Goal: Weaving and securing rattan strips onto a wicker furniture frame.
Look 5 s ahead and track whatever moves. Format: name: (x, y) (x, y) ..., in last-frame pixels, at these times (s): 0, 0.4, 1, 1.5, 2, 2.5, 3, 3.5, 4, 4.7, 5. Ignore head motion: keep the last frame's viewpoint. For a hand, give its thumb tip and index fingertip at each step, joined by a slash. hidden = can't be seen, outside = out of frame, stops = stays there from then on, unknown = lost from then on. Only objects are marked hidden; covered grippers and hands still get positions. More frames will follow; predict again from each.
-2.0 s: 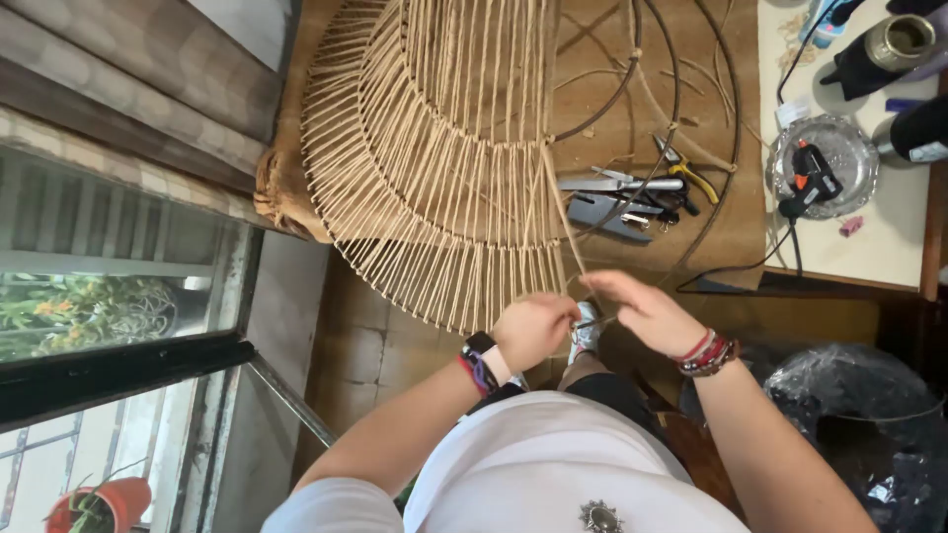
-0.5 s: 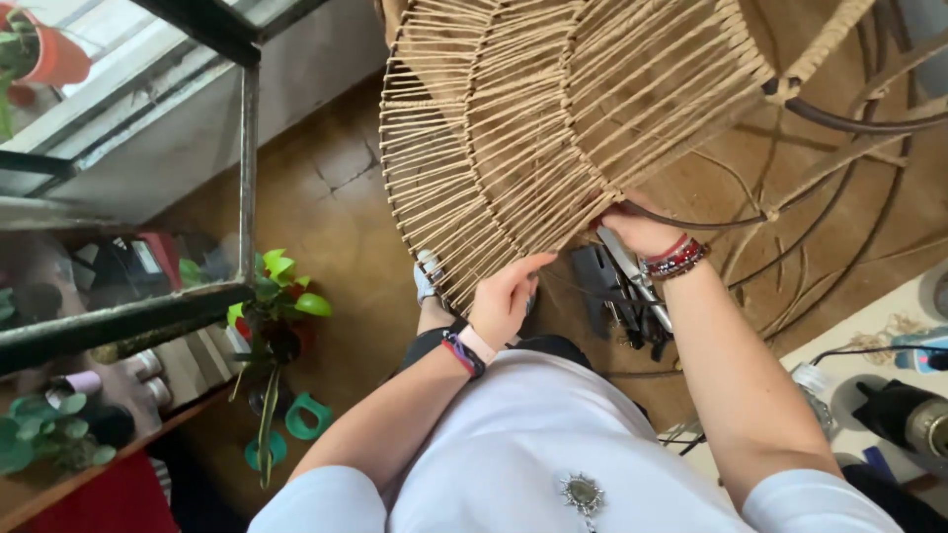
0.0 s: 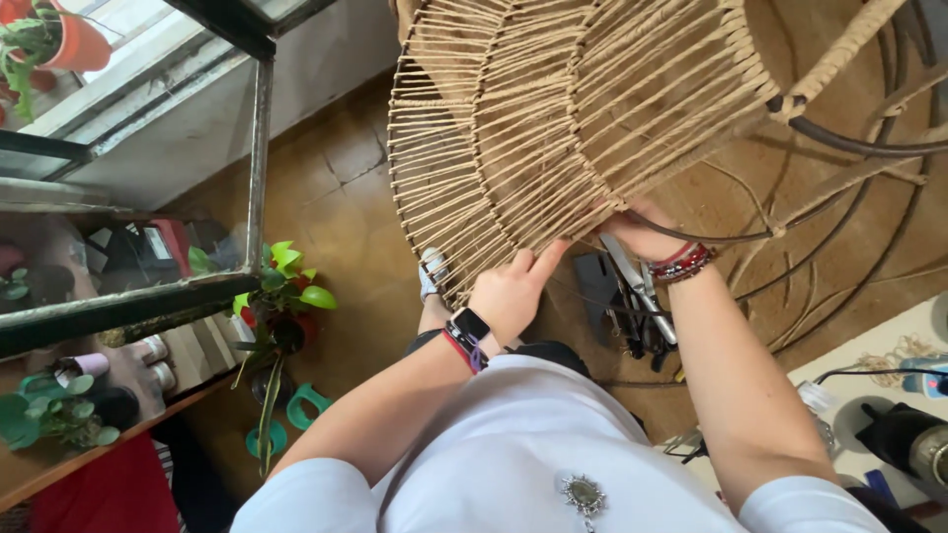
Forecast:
long tan rattan strip: (592, 225) (595, 219) (721, 97) (731, 53) (837, 47) (657, 251) (539, 283) (458, 327) (490, 349) (449, 332) (468, 343)
left hand: (533, 273)/(565, 243) (540, 261)/(567, 233) (772, 44)/(747, 36) (769, 12)/(747, 21) (833, 56)/(818, 70) (594, 320)/(590, 302) (526, 254)/(559, 280) (455, 324)/(504, 349) (426, 347)/(441, 381) (435, 334)/(485, 356) (425, 334)/(482, 357)
right hand: (591, 210)/(580, 190) (589, 208)/(582, 194) (615, 147)/(603, 144) (639, 88)/(626, 93) (658, 160)/(647, 171) (681, 246)/(664, 237) (508, 319)/(500, 322) (423, 359)/(420, 378) (432, 371)/(432, 379) (440, 386)/(432, 399) (437, 368)/(434, 375)

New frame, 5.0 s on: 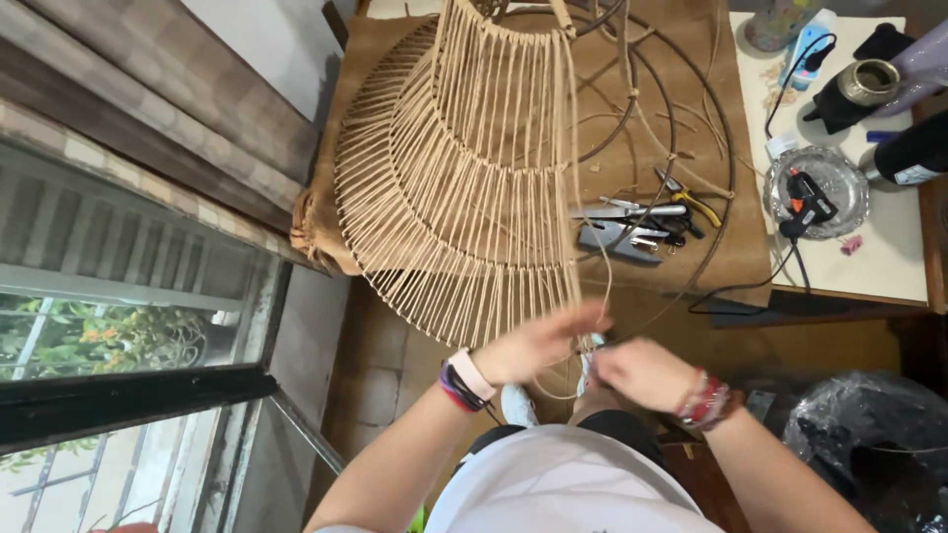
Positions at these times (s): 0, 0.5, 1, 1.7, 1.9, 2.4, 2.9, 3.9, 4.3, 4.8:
long tan rattan strip: (590, 326) (584, 305) (577, 298) (559, 107) (569, 124) (559, 142) (556, 120) (550, 115) (548, 62) (574, 22)
left hand: (562, 347)/(607, 313) (565, 309)/(596, 314) (552, 327)/(564, 324) (550, 131)/(566, 102) (567, 170)/(579, 130) (564, 199)/(563, 173) (544, 173)/(554, 134) (548, 144)/(547, 141) (542, 49)/(543, 32) (572, 3)/(569, 18)
right hand: (596, 370)/(601, 382) (601, 357)/(588, 355) (617, 284)/(582, 260) (618, 54)/(607, 9) (581, 44)/(585, 36) (569, 105)/(563, 92) (561, 128)/(546, 110) (547, 113)/(548, 122) (528, 14)/(529, 33) (518, 123)/(530, 127)

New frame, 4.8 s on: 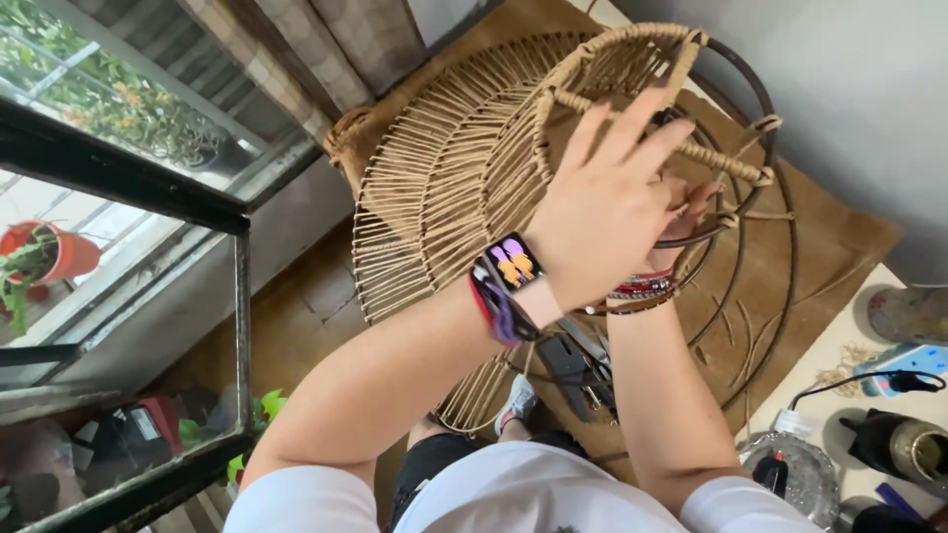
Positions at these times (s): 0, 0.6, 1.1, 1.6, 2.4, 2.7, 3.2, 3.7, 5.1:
long tan rattan strip: (670, 215) (605, 328) (618, 368) (537, 406) (536, 459) (553, 485) (556, 437) (534, 494) (560, 472)
left hand: (667, 211)/(658, 216) (585, 406)/(572, 394) (601, 420)/(580, 447) (490, 480)/(487, 477) (444, 474)/(440, 469) (499, 477)/(546, 415) (537, 469)/(554, 490) (478, 531)/(459, 530) (504, 515)/(560, 506)
right hand: (550, 245)/(561, 255) (676, 323)/(600, 304) (552, 447)/(542, 440) (530, 459)/(511, 431) (532, 497)/(513, 460) (540, 528)/(544, 501) outside (526, 532)/(525, 494) (527, 516)/(517, 517)

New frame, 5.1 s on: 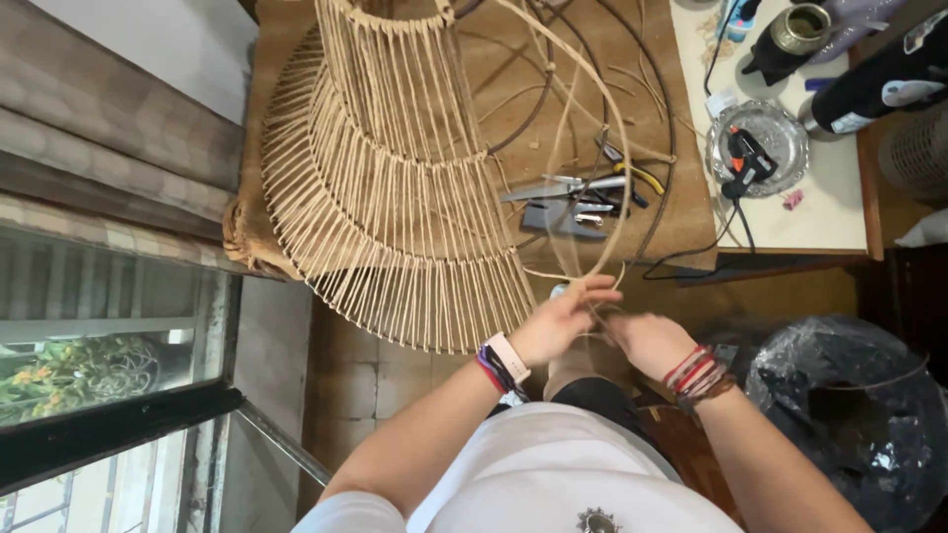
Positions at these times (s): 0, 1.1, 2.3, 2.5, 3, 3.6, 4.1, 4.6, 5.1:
half-woven wire lampshade frame: (464, 141) (462, 123) (475, 113) (477, 115) (480, 112) (480, 138) stops
long tan rattan strip: (600, 274) (569, 26) (480, 65) (467, 48) (422, 156) (454, 163) (451, 169) (489, 173) (443, 258)
left hand: (590, 331)/(616, 282) outside/(445, 9) (439, 16)/(441, 6) (447, 18)/(448, 8) (403, 133)/(420, 156) (446, 179)/(456, 184) (440, 174)/(453, 181) (509, 179)/(516, 180) (447, 186)/(462, 181)
right hand: (616, 334)/(612, 344) (553, 88)/(559, 99) (518, 78)/(542, 69) (456, 30)/outside (428, 15)/(458, 8) (458, 50)/(462, 38) (446, 167)/(455, 164) (469, 158)/(480, 158) (471, 244)/(451, 246)

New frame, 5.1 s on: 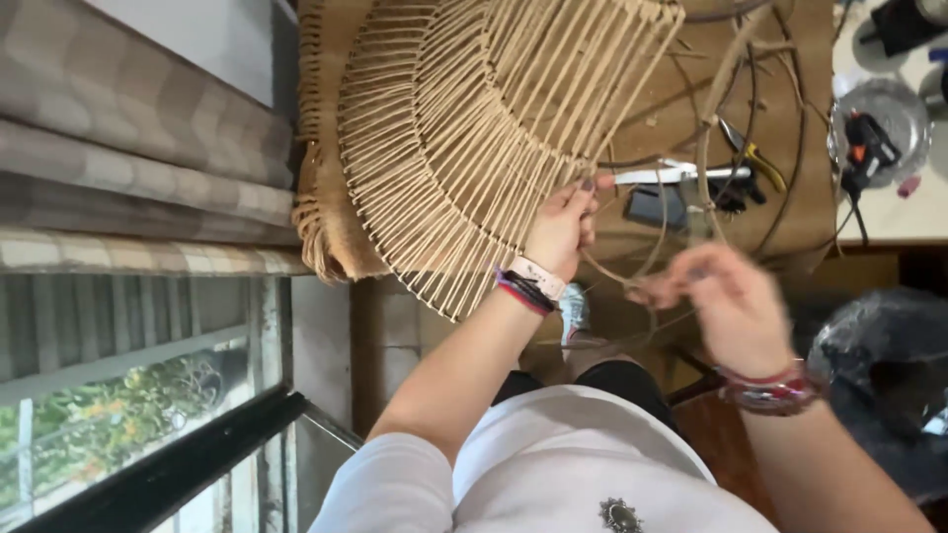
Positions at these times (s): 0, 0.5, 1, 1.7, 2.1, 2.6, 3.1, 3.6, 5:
long tan rattan strip: (615, 277) (561, 333) (568, 343) (577, 317) (590, 298) (580, 309) (566, 317) (580, 330) (587, 268)
left hand: (590, 187)/(608, 181) (559, 283)/(557, 320) (570, 303)/(559, 330) (554, 301)/(547, 291) (563, 310)/(544, 303) (578, 315)/(576, 314) (561, 297)/(571, 320) (530, 284)/(534, 276) (553, 269)/(564, 271)
right hand: (690, 273)/(669, 277) (594, 375)/(595, 381) (598, 386)/(596, 390) (619, 335)/(612, 359) (636, 307)/(607, 302) (588, 361)/(586, 365) (590, 371)/(590, 382) (616, 376)/(616, 386) (615, 252)/(601, 265)

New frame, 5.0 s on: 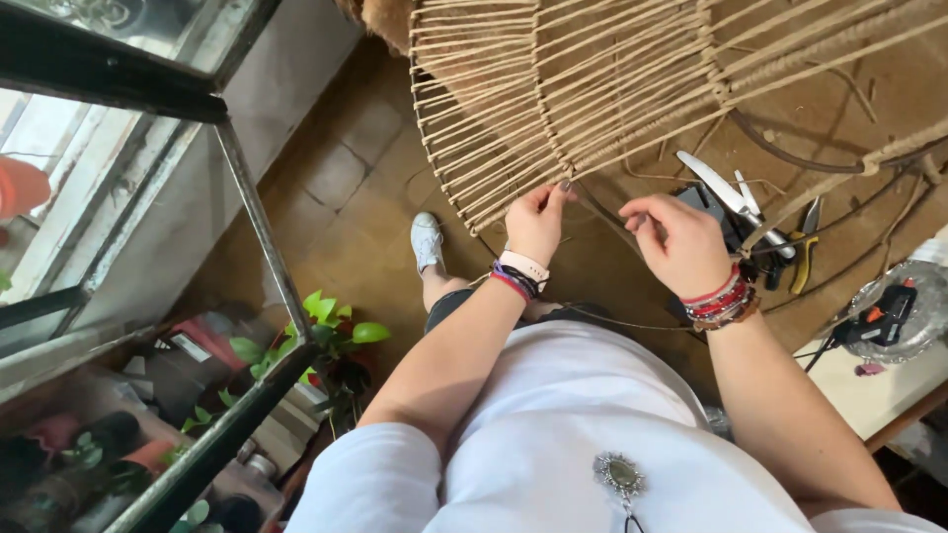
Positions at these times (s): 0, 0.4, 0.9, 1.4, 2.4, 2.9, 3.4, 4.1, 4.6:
long tan rattan strip: (600, 212) (583, 186) (635, 240) (557, 284) (507, 306) (520, 318) (507, 318) (532, 284) (519, 310)
left hand: (566, 188)/(573, 198) (582, 184)/(590, 188) (551, 209)/(581, 216) (518, 238)/(529, 251) (479, 262)/(468, 248) (482, 271)/(468, 259) (481, 277)/(476, 273) (480, 278)/(467, 278) (481, 288)/(466, 274)
right hand: (644, 216)/(622, 217) (596, 183)/(587, 189) (630, 232)/(619, 251) (556, 368)/(556, 354) (580, 304)/(564, 293) (569, 296)/(550, 290) (563, 293)/(552, 269) (510, 306)/(504, 284) (569, 287)/(553, 254)

